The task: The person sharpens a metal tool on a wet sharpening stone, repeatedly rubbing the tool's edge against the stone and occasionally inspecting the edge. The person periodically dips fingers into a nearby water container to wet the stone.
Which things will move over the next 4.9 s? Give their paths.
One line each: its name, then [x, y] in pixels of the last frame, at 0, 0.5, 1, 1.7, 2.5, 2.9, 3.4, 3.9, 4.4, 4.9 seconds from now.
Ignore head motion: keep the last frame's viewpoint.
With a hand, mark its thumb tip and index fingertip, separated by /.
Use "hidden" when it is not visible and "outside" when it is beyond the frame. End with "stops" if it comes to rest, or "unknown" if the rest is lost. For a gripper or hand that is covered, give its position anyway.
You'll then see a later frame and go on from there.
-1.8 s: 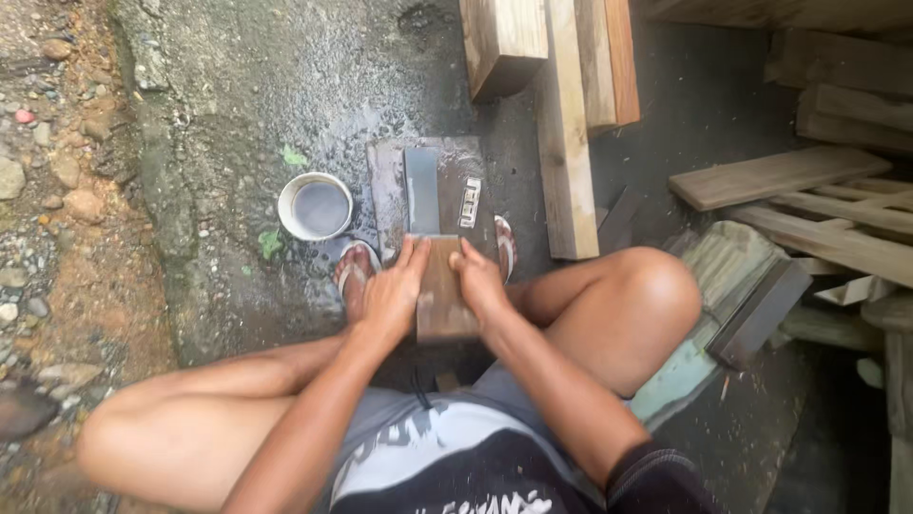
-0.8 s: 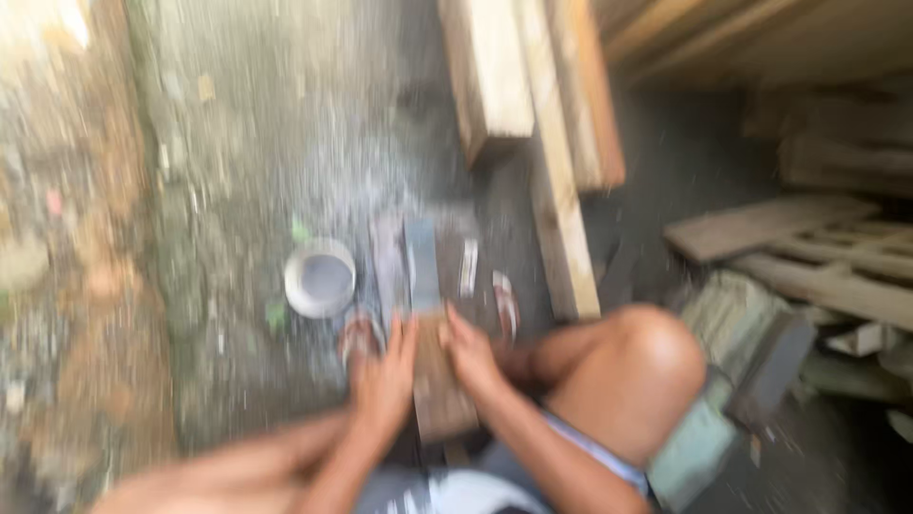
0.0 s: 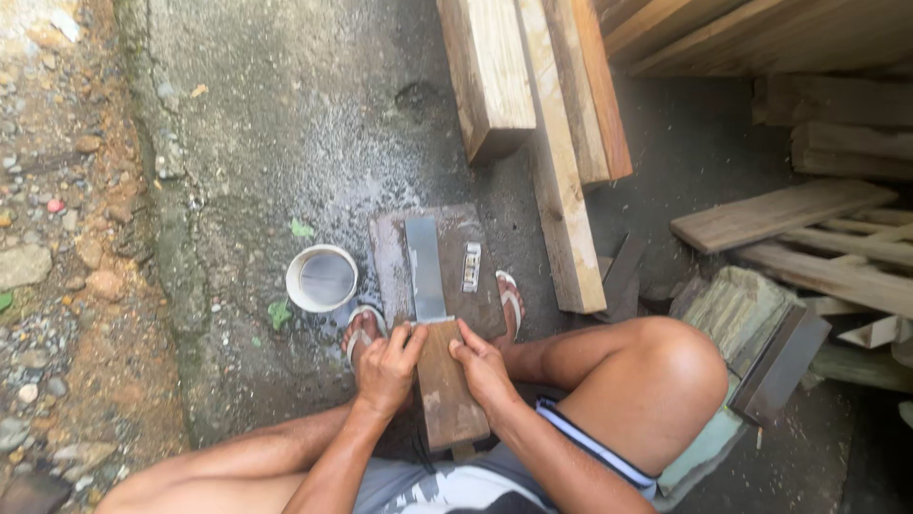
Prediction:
wooden sharpening holder with metal blade: [447, 383] [444, 350] [442, 406] [434, 372] [450, 393] [456, 390] [452, 349] [448, 369] [456, 441] [438, 340]
left hand: [411, 361]/[422, 334] [407, 338]/[420, 304] [405, 367]/[422, 330] [393, 346]/[406, 305] [405, 349]/[415, 309] [418, 350]/[429, 300] [409, 360]/[421, 315] [408, 352]/[423, 318] [413, 352]/[417, 310] [406, 387]/[410, 335]
right hand: [452, 346]/[455, 323] [452, 346]/[459, 322] [446, 325]/[452, 300] [442, 336]/[446, 311] [453, 327]/[454, 303] [456, 310]/[460, 284] [465, 354]/[467, 328] [454, 336]/[452, 312] [456, 337]/[458, 311] [449, 342]/[447, 314]

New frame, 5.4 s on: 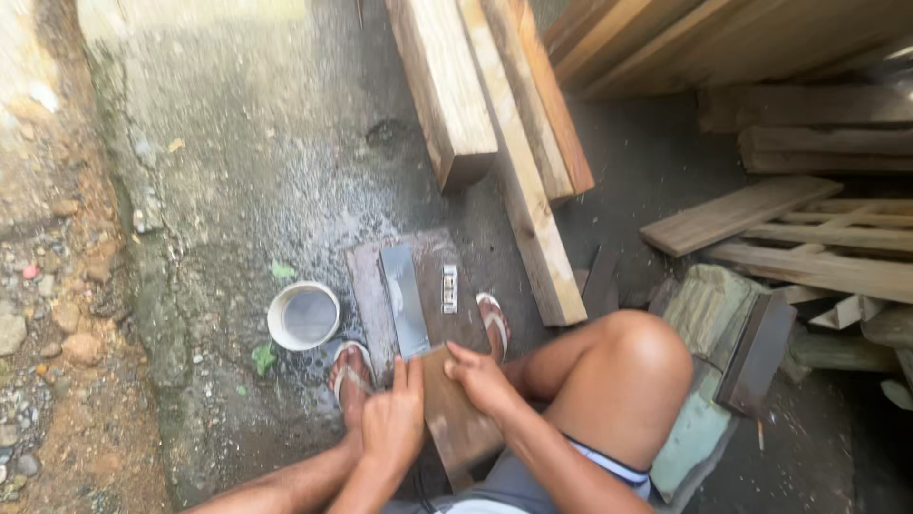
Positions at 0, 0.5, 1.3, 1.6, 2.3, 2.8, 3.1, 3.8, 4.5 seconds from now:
wooden sharpening holder with metal blade: [452, 410] [435, 393] [410, 329] [424, 360] [426, 380] [421, 348] [448, 420] [446, 417] [461, 430]
left hand: [405, 383]/[407, 339] [397, 386]/[404, 337] [397, 380]/[390, 336] [379, 356]/[392, 316] [381, 354]/[390, 307] [409, 390]/[396, 326] [389, 369]/[395, 322] [420, 395]/[422, 350] [420, 418]/[425, 378]
right hand: [449, 343]/[449, 321] [436, 338]/[439, 316] [423, 339]/[426, 318] [431, 350]/[434, 326] [424, 325]/[430, 304] [433, 348]/[435, 328] [443, 356]/[446, 334] [447, 355]/[450, 335] [461, 373]/[464, 354]

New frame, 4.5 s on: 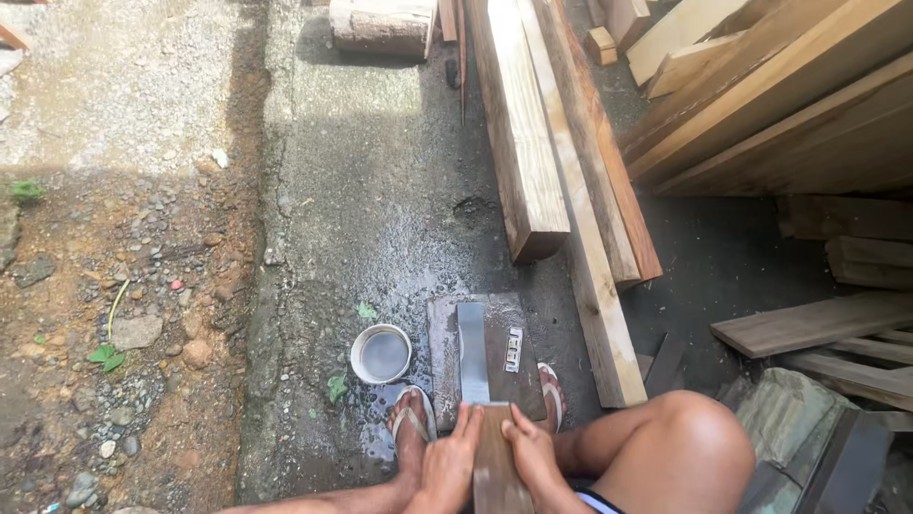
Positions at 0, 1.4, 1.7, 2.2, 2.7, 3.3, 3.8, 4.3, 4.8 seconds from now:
wooden sharpening holder with metal blade: [499, 465] [460, 387] [456, 345] [464, 433] [463, 413] [466, 425] [463, 454] [457, 363] [470, 438]
left hand: [462, 442]/[471, 405] [432, 391]/[445, 348] [442, 401]/[441, 342] [424, 396]/[439, 357] [429, 421]/[438, 383] [433, 413]/[445, 375] [434, 386]/[450, 350] [429, 403]/[445, 368] [439, 369]/[454, 336]
right hand: [505, 410]/[509, 395] [471, 347]/[474, 332] [468, 371]/[473, 354] [465, 361]/[468, 345] [468, 400]/[471, 385] [468, 385]/[477, 362] [463, 384]/[466, 363] [464, 388]/[472, 366] [472, 371]/[478, 344]

